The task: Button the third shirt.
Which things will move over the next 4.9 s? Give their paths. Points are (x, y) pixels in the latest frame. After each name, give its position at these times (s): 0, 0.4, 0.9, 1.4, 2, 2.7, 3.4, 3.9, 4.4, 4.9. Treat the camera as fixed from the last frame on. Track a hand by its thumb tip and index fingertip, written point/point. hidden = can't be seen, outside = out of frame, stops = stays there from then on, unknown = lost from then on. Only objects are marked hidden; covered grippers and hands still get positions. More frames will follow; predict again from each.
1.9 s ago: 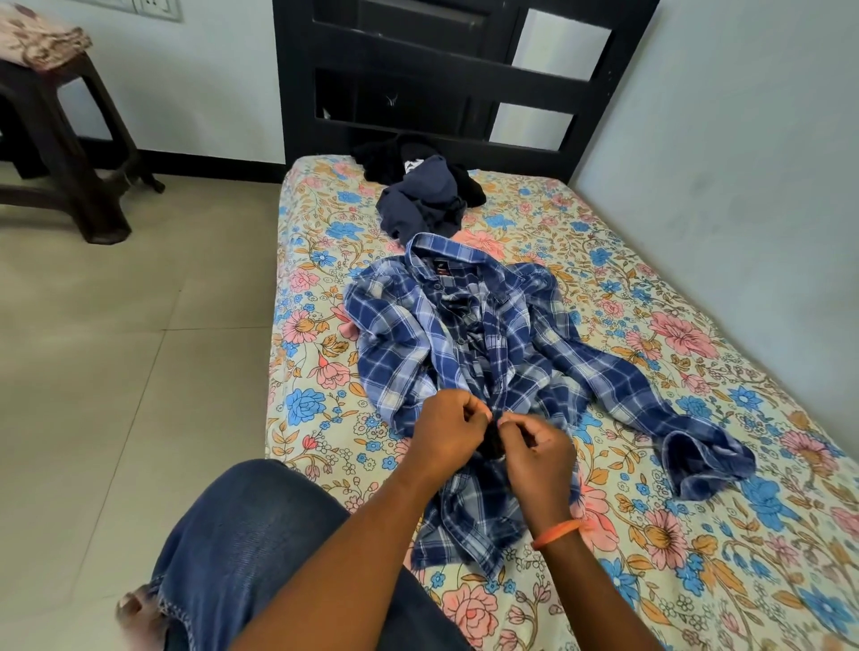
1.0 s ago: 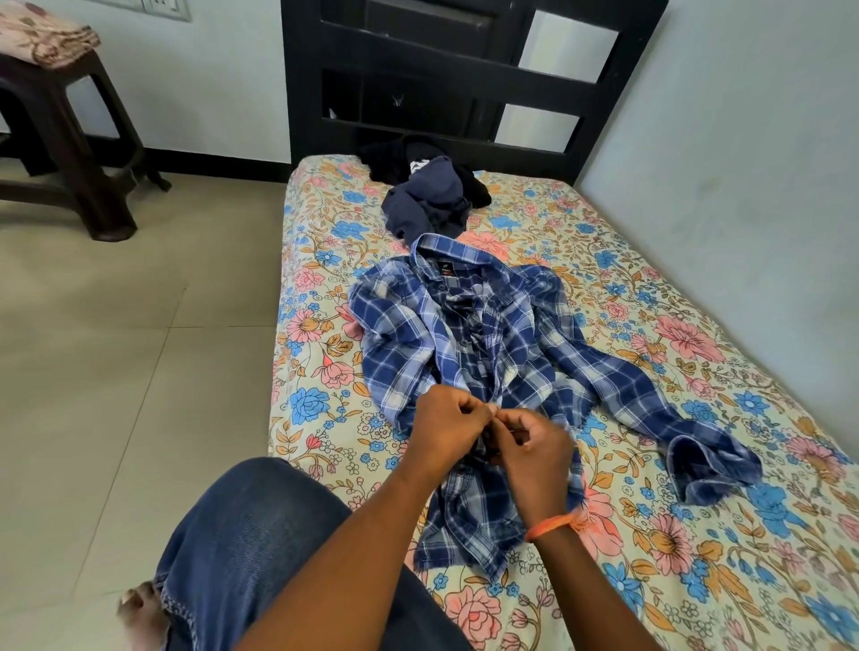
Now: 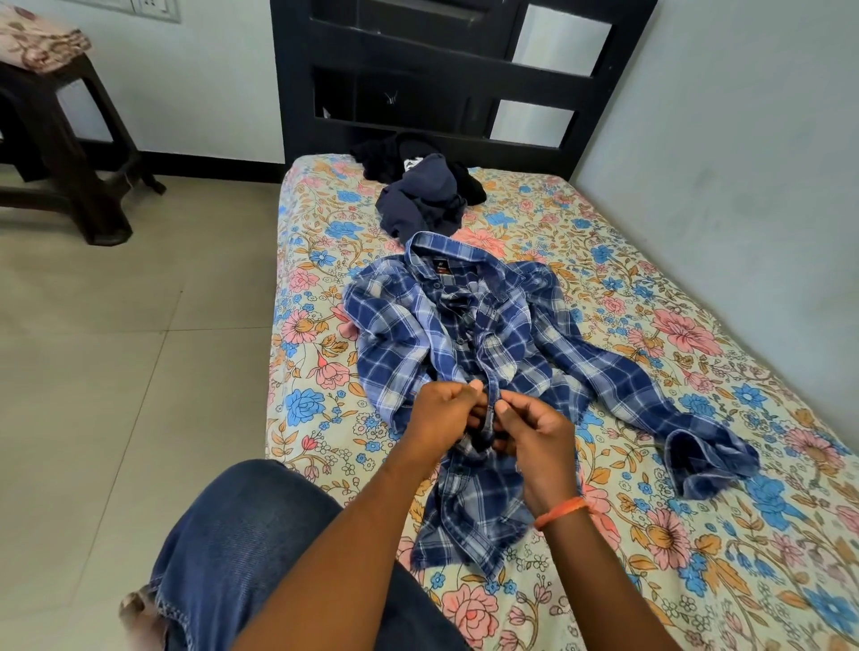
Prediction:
left hand: (477, 385)/(484, 408) (480, 396)/(482, 403) (489, 409)/(487, 417) (485, 405)/(484, 415) (477, 405)/(484, 420) (475, 414)/(470, 431) (467, 374)/(464, 378) (467, 374)/(469, 388) (459, 386)/(467, 406) (462, 389)/(468, 399)
right hand: (499, 408)/(499, 393) (488, 409)/(492, 407) (513, 409)/(505, 420) (502, 410)/(494, 413) (491, 418)/(495, 411) (489, 433)/(488, 431) (492, 382)/(491, 385) (494, 386)/(490, 385) (484, 393)/(478, 396) (485, 405)/(481, 396)

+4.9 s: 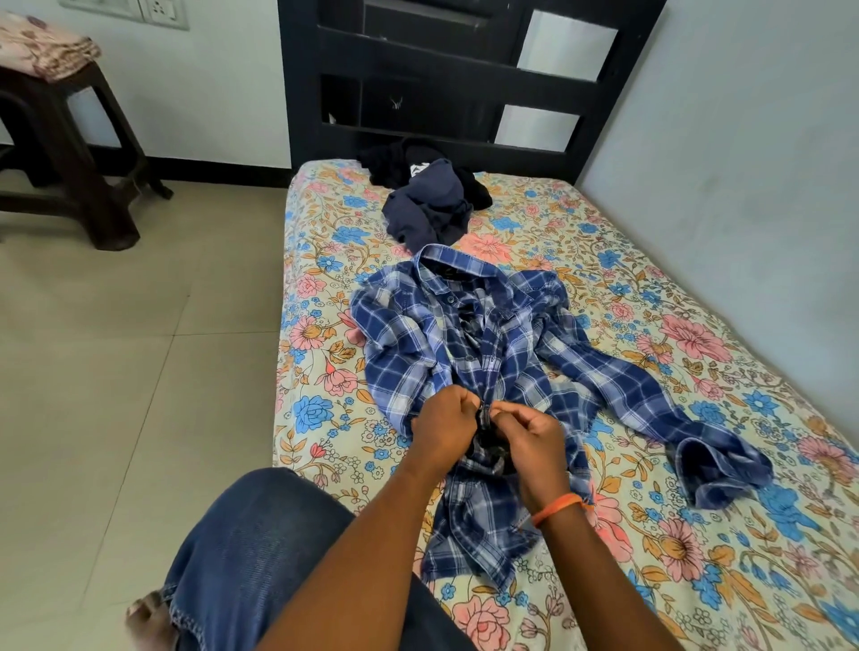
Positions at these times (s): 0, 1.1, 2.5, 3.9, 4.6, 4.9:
left hand: (471, 396)/(478, 407) (470, 400)/(470, 416) (466, 374)/(472, 384) (463, 381)/(469, 387) (468, 381)/(475, 386) (476, 380)/(482, 393)
right hand: (494, 413)/(491, 404) (495, 411)/(492, 406) (493, 386)/(489, 396) (480, 394)/(477, 391) (482, 398)/(479, 395) (478, 392)/(475, 395)

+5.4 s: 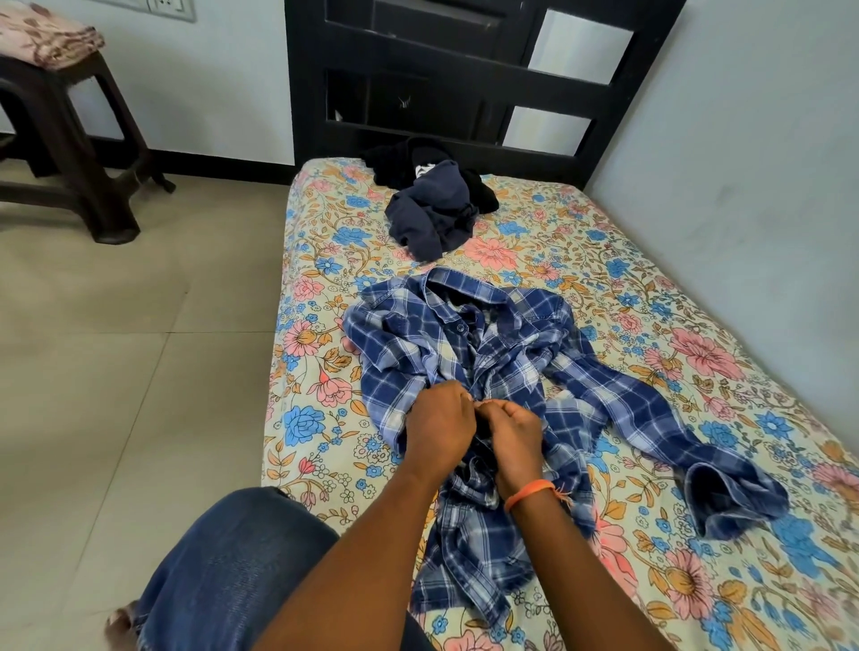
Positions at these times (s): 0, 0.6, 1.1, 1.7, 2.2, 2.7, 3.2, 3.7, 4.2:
blue plaid shirt: (485, 388) (484, 399) (478, 399) (469, 402) (463, 407) (473, 413) (470, 414) (466, 411) (497, 397)
left hand: (463, 388)/(463, 409) (467, 409)/(470, 372) (458, 357)/(453, 376) (460, 364)/(465, 372) (460, 368)/(467, 378) (465, 374)/(473, 377) (461, 369)/(465, 383) (440, 356)/(424, 347) (449, 321)/(452, 322)
right hand: (477, 406)/(470, 416) (475, 352)/(496, 383) (475, 364)/(485, 381) (478, 369)/(474, 375) (480, 378)/(476, 388) (474, 385)/(473, 380) (473, 384)/(467, 389) (484, 374)/(480, 379) (423, 369)/(425, 337)

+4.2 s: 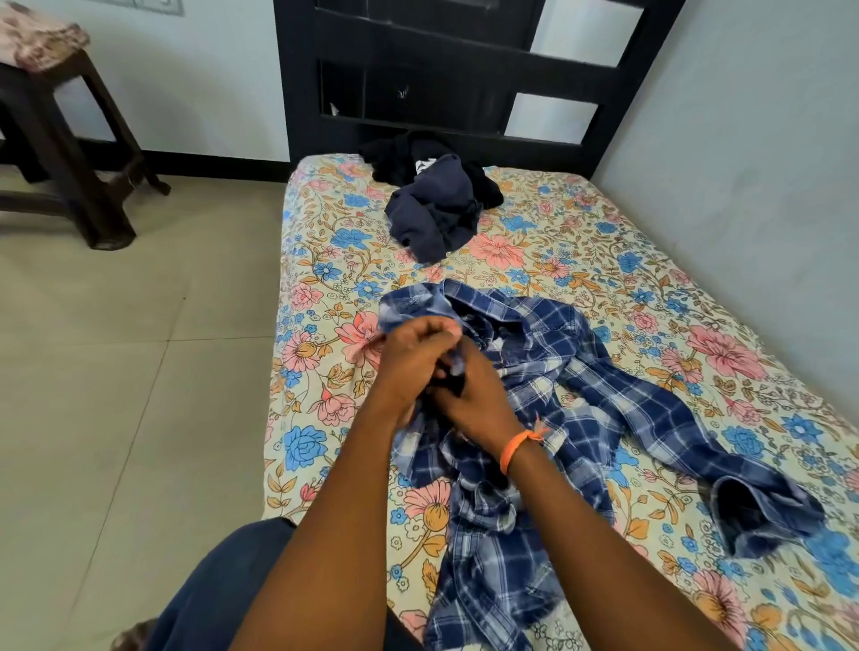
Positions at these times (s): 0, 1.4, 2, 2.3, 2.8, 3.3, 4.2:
blue plaid shirt: (510, 413) (515, 428) (518, 424) (521, 438) (523, 419) (517, 424) (516, 426)
left hand: (457, 334)/(460, 334) (491, 420)/(491, 390) (446, 375)/(451, 376) (478, 448)/(503, 441) (450, 363)/(458, 410) (428, 432)/(428, 420) (457, 466)/(456, 465)
right hand: (430, 383)/(431, 349) (542, 329)/(513, 332) (576, 389)/(579, 387) (491, 450)/(469, 414) (507, 446)/(501, 436) (479, 468)/(489, 462) (471, 467)/(460, 456)

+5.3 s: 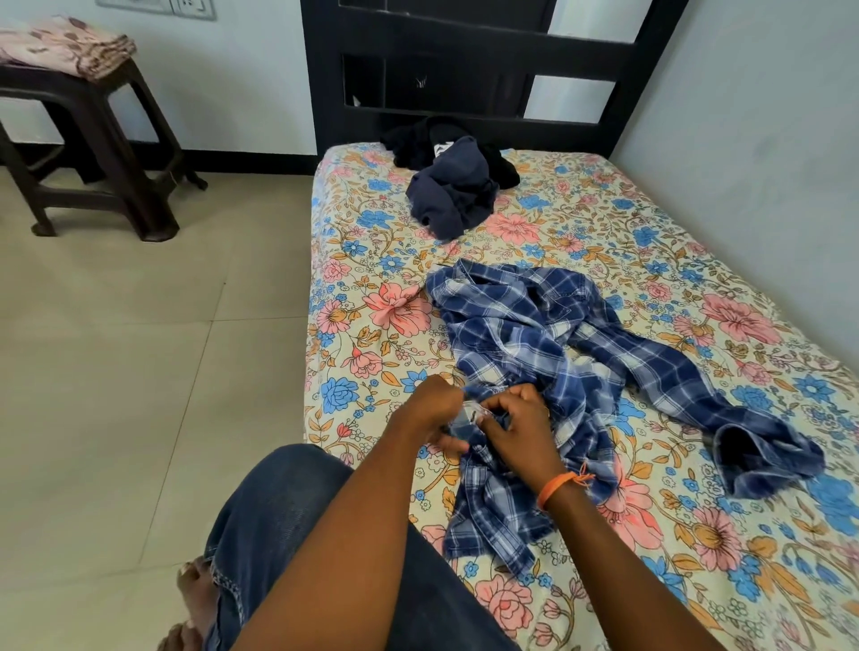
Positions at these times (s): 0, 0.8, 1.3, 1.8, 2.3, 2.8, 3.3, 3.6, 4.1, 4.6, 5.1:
left hand: (452, 412)/(464, 417) (465, 414)/(470, 418) (464, 400)/(465, 412) (468, 398)/(470, 406) (467, 400)/(458, 405) (481, 414)/(469, 418) (470, 411)/(461, 416) (474, 401)/(466, 418) (471, 399)/(461, 403) (449, 408)/(444, 397) (512, 413)/(520, 398)
right hand: (477, 415)/(481, 412) (481, 410)/(483, 412) (483, 413)/(483, 405) (486, 410)/(487, 406) (486, 407)/(486, 400) (481, 406)/(484, 405) (477, 407)/(479, 401) (485, 406)/(486, 398) (474, 393)/(482, 406) (499, 410)/(503, 409) (700, 451)/(765, 439)

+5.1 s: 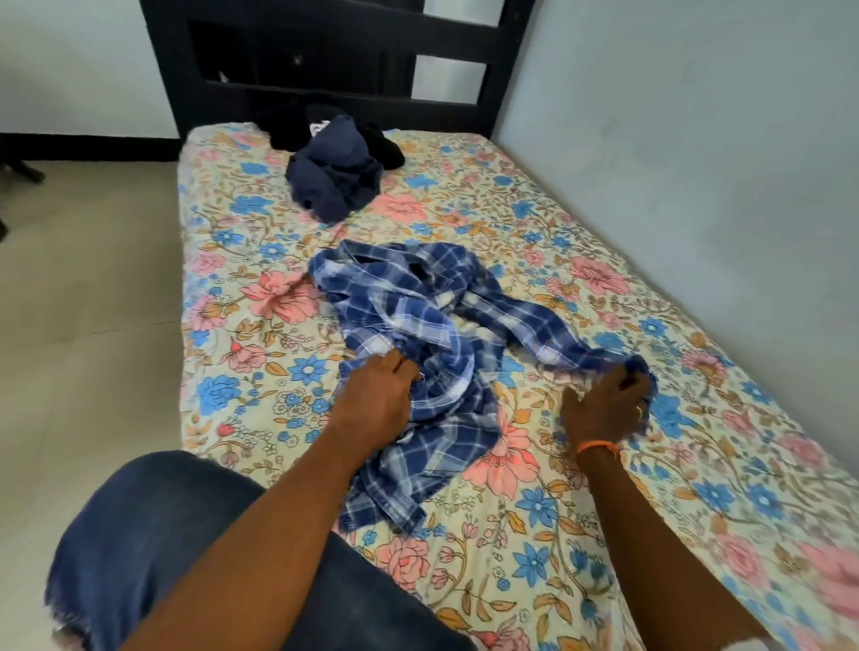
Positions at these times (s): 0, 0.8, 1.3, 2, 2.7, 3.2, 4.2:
left hand: (401, 383)/(409, 368) (448, 405)/(445, 401) (472, 430)/(452, 411) (444, 433)/(448, 430) (448, 454)/(439, 422) (438, 414)/(433, 415) (441, 437)/(448, 420)
right hand: (569, 392)/(615, 373) (480, 428)/(479, 398) (501, 434)/(497, 404) (491, 415)/(489, 403) (442, 460)/(466, 444) (455, 452)/(456, 443) (462, 440)/(467, 437)

